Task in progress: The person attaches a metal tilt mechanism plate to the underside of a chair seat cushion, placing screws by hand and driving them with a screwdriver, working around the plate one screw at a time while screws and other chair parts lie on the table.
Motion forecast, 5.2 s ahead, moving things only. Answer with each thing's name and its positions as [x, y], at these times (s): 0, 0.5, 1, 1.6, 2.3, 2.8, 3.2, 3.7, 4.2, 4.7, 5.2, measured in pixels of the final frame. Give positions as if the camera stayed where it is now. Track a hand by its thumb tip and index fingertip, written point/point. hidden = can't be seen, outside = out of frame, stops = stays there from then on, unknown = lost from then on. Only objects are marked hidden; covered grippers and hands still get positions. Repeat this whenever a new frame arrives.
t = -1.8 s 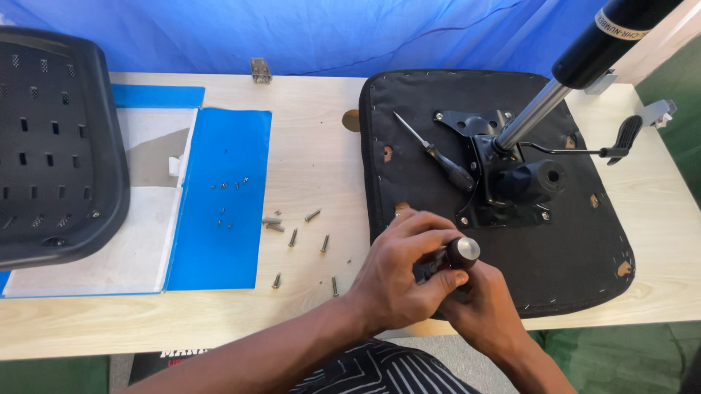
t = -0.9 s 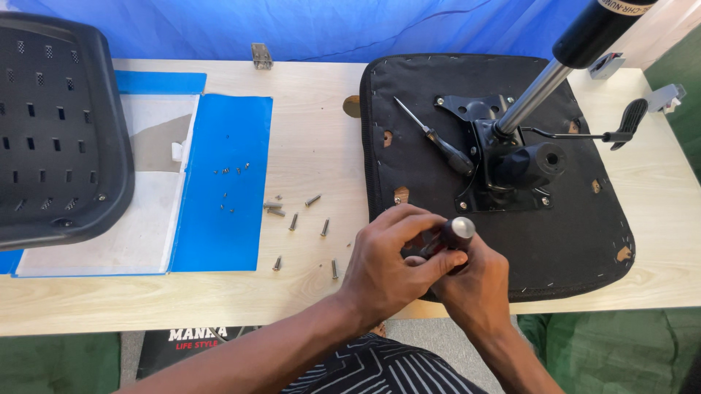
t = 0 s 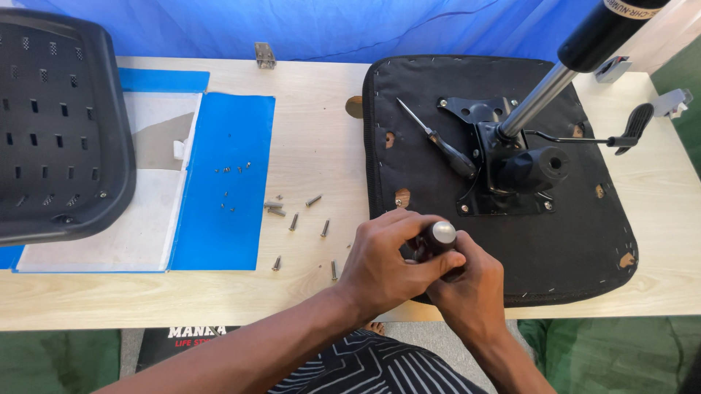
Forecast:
red-handled screwdriver: [433, 241] [429, 247] [447, 250] [454, 256] [443, 253] [448, 256] [456, 253] [459, 255] [444, 242] [447, 253] [443, 249]
left hand: [460, 261]/[447, 223] [456, 269]/[444, 210] [453, 266]/[461, 224] [467, 274]/[453, 237] [468, 273]/[459, 224] [484, 279]/[464, 243] [465, 274]/[461, 236] [465, 282]/[460, 224] [461, 257]/[460, 214] [482, 276]/[451, 237] [460, 264]/[456, 233]
right hand: [422, 262]/[436, 246] [407, 267]/[424, 259] [429, 272]/[432, 250] [428, 266]/[447, 259] [423, 267]/[435, 247] [429, 270]/[437, 256] [423, 269]/[441, 252] [428, 274]/[437, 261] [429, 270]/[428, 255] [422, 266]/[437, 252] [423, 274]/[430, 257]

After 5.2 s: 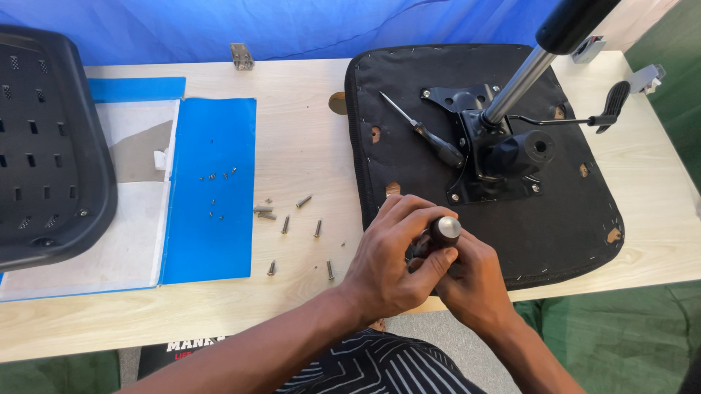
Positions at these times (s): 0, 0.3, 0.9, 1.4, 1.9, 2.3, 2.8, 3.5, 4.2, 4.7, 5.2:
red-handled screwdriver: [436, 238] [434, 246] [438, 249] [447, 253] [445, 250] [438, 240] [429, 241] [437, 245] [439, 247] [440, 247] [438, 242]
left hand: [453, 252]/[448, 220] [462, 263]/[441, 228] [462, 270]/[451, 230] [467, 273]/[458, 239] [459, 272]/[453, 235] [446, 262]/[449, 224] [443, 263]/[434, 224] [444, 266]/[439, 218] [445, 268]/[439, 232] [442, 269]/[439, 221] [438, 263]/[437, 227]

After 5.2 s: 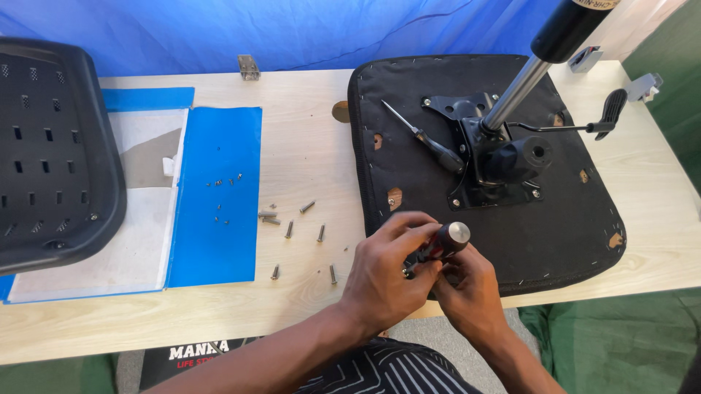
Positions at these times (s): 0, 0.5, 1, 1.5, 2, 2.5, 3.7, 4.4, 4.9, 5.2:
red-handled screwdriver: [439, 244] [451, 251] [430, 253] [426, 247] [436, 248] [424, 266] [445, 261] [438, 240] stops
left hand: [440, 264]/[438, 229] [449, 266]/[448, 228] [455, 272]/[437, 227] [453, 264]/[443, 208] [443, 269]/[448, 216] [463, 282]/[445, 243] [451, 278]/[460, 242] [453, 265]/[456, 221] [451, 264]/[449, 229] [401, 258]/[427, 214]
right hand: [425, 269]/[426, 247] [422, 270]/[434, 248] [409, 266]/[428, 255] [414, 266]/[422, 251] [416, 270]/[422, 249] [419, 270]/[429, 260] [423, 277]/[430, 265] [426, 269]/[427, 250] [425, 273]/[430, 242] [423, 268]/[422, 249]

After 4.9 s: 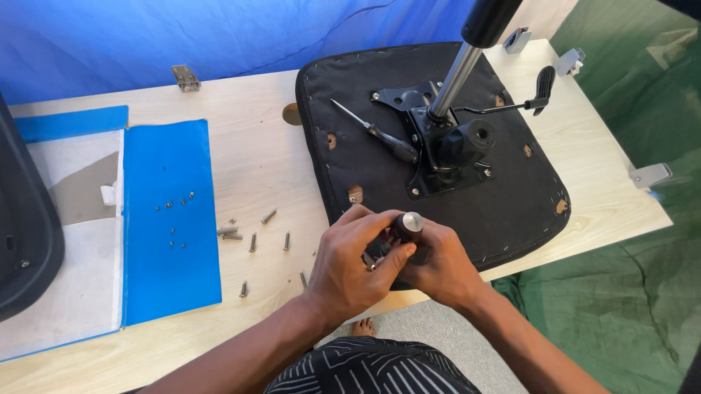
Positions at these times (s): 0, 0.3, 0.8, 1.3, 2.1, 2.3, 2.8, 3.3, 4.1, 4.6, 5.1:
red-handled screwdriver: [399, 232] [396, 229] [386, 237] [400, 234] [394, 238] [398, 250] [399, 249] [409, 239] [406, 237] [405, 244] [405, 246]
left hand: [410, 252]/[404, 218] [363, 253]/[382, 206] [379, 279]/[369, 270] [381, 265]/[378, 263] [378, 271]/[376, 267] [370, 272]/[374, 268] [381, 269]/[372, 262] [376, 268]/[374, 262] [378, 269]/[376, 262] [373, 271]/[374, 262] [370, 273]/[372, 262]
right hand: [390, 264]/[391, 233] [387, 259]/[385, 241] [367, 256]/[387, 246] [372, 247]/[394, 241] [380, 265]/[381, 246] [376, 275]/[383, 255] [373, 262]/[392, 252] [375, 248]/[403, 245] [387, 257]/[391, 237] [386, 257]/[396, 240] [386, 257]/[399, 238]

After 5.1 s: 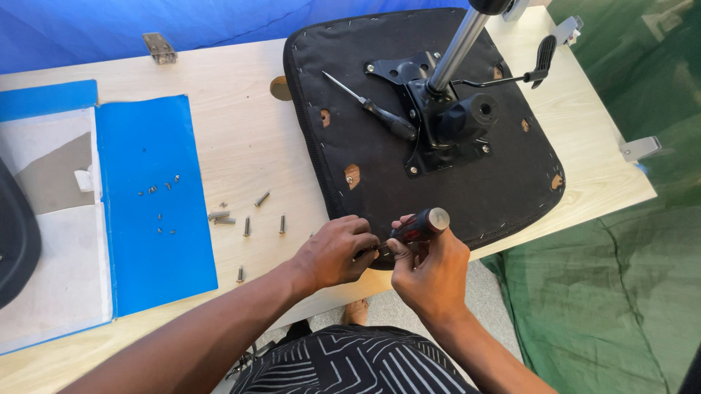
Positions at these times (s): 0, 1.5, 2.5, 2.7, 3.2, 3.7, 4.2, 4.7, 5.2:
red-handled screwdriver: [414, 230] [527, 140] [409, 166] [387, 180] [374, 176] [375, 175] stops
silver screw: [240, 275] [240, 275] [240, 275] [240, 275] [240, 275] [272, 229] [305, 182] [340, 132] [333, 121]
left hand: [374, 256]/[375, 245] [376, 250]/[375, 247] [378, 243]/[376, 237] [381, 246]/[381, 241] [358, 234]/[354, 229] [252, 285]/[246, 260] [268, 232]/[269, 223] [341, 135]/[341, 132] [331, 124]/[334, 123]
right hand: [394, 240]/[408, 221] [515, 161]/[513, 153] [387, 182]/[389, 161] [361, 191]/[367, 171] [347, 178]/[359, 161] [348, 176]/[358, 162] [350, 177]/[359, 162] [343, 154]/[341, 131] [338, 126]/[338, 117]

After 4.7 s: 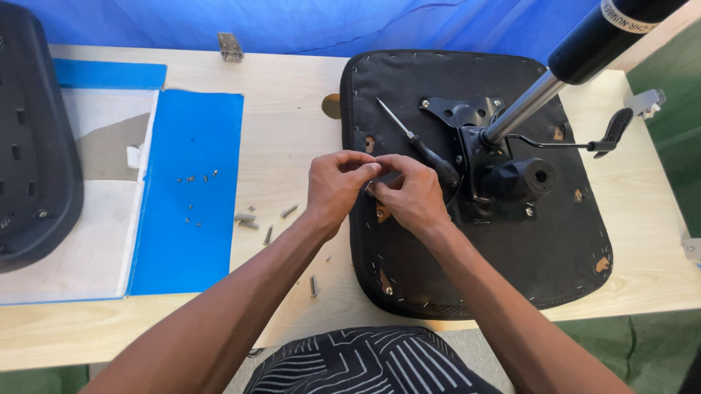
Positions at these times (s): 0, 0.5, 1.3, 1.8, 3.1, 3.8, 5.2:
silver screw: [373, 166] [369, 150] [365, 142] stops
left hand: [374, 166]/[375, 162] [367, 151]/[371, 150] [358, 173]/[351, 155] [359, 174]/[351, 156] [358, 175]/[349, 156] [359, 175]/[348, 156] [359, 169]/[355, 143]
right hand: [372, 186]/[375, 161] [374, 155]/[375, 146] [365, 142]/[371, 137] [370, 147]/[366, 127] [369, 145]/[369, 139] [368, 146]/[367, 133] [377, 225]/[387, 191]

